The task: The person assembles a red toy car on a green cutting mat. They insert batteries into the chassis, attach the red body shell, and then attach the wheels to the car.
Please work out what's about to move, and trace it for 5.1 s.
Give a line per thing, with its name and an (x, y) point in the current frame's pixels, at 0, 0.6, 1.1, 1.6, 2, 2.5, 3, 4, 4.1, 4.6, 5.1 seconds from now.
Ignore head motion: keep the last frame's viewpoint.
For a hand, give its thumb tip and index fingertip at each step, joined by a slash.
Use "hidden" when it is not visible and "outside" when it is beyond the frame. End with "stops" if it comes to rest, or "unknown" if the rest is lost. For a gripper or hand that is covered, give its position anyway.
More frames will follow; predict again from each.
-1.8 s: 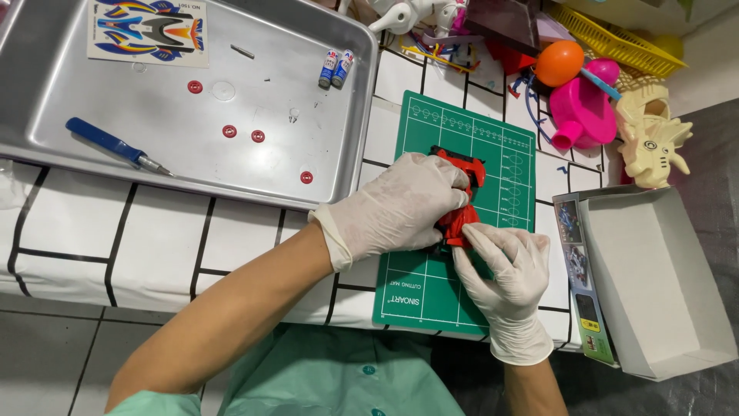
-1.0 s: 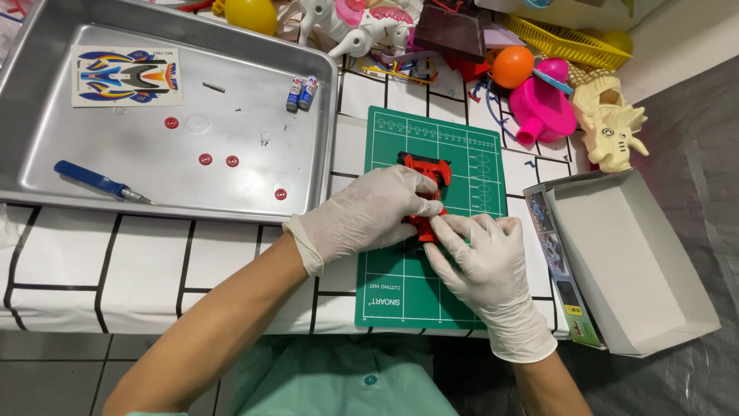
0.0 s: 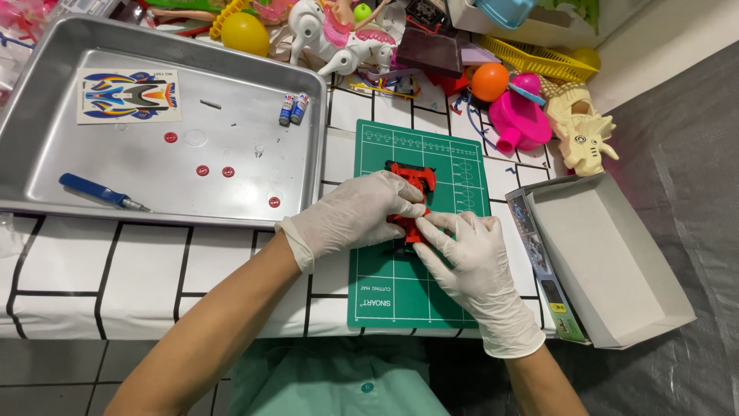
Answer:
small red roller wheel: (203, 171) (203, 171) (203, 171) (209, 168) (310, 159) (446, 168) (460, 172) (437, 172) stops
small red roller wheel: (275, 201) (275, 201) (275, 201) (275, 201) (275, 201) (275, 201) (275, 201) (275, 201) (275, 201) (332, 179) (387, 158)
left hand: (403, 232)/(424, 213) (391, 154)/(413, 133) (172, 177)/(176, 144) (204, 175)/(212, 160) (310, 164)/(320, 130) (441, 165)/(449, 144) (450, 156)/(459, 142) (266, 186)/(265, 178) (275, 201)/(276, 191) (279, 208)/(293, 197) (386, 157)/(402, 152)
right hand: (418, 242)/(418, 218) (475, 224)/(473, 207) (452, 200)/(446, 185) (455, 189)/(447, 177) (455, 184)/(452, 173) (460, 181)/(466, 161) (457, 176)/(461, 162) (438, 176)/(436, 166) (438, 177)/(437, 166) (447, 174)/(453, 151) (455, 172)/(459, 153)

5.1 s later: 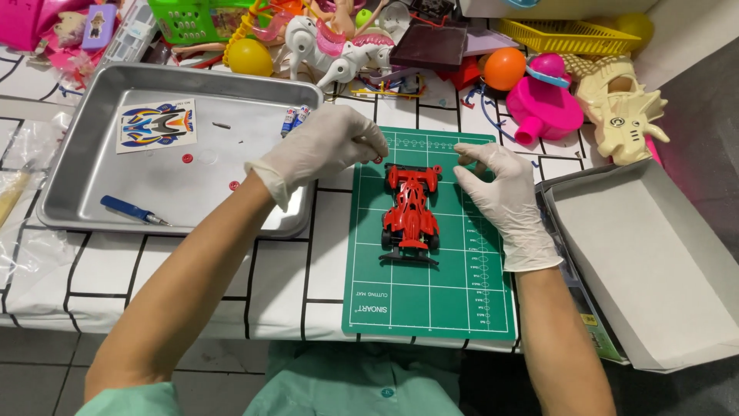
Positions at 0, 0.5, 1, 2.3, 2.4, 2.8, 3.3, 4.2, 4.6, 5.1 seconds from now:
small red roller wheel: (187, 158) (187, 158) (187, 158) (187, 158) (187, 158) (187, 158) (187, 158) (351, 245) (378, 258) (376, 258)
left hand: (376, 158)/(391, 152) (384, 159)/(399, 153) (385, 160)/(399, 154) (386, 157)/(397, 155) (386, 159)/(397, 155) (382, 157)/(396, 154) (186, 150)/(195, 129) (349, 245)/(361, 231) (377, 257)/(374, 245) (364, 251)/(373, 233)
right hand: (454, 168)/(456, 149) (456, 167)/(454, 148) (457, 166)/(454, 148) (455, 166)/(450, 149) (455, 166)/(450, 148) (456, 166)/(453, 147) (453, 167)/(450, 148) (458, 167)/(454, 150) (391, 255)/(383, 244) (377, 251)/(378, 250)

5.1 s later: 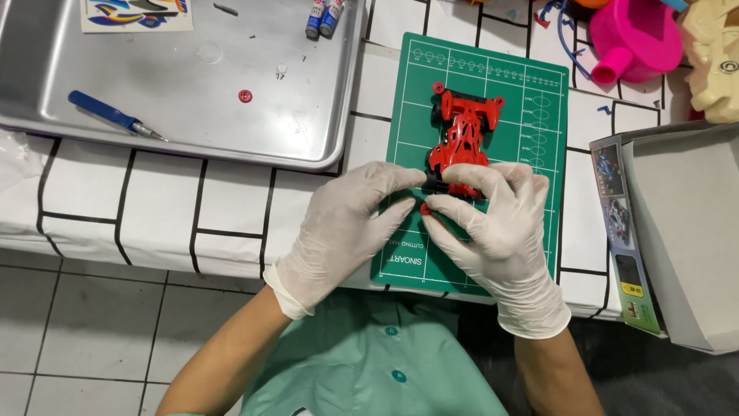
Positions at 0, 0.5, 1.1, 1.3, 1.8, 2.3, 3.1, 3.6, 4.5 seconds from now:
small red roller wheel: (245, 96) (245, 96) (245, 96) (245, 96) hidden hidden (503, 209) (519, 218) (490, 215)
left hand: (411, 199)/(426, 179) (415, 211)/(408, 198) (413, 211)/(410, 204) (410, 208)/(405, 201) (247, 92)/(239, 73) (274, 103)/(262, 80) (496, 210)/(525, 177) (517, 190)/(527, 145) (449, 207)/(454, 165)
right hand: (428, 202)/(432, 201) (420, 196)/(425, 191) (424, 194)/(425, 188) (425, 196)/(423, 186) (478, 187)/(487, 175) (508, 208)/(519, 200) (503, 202)/(518, 199) (516, 213)/(526, 211) (488, 214)/(491, 204)

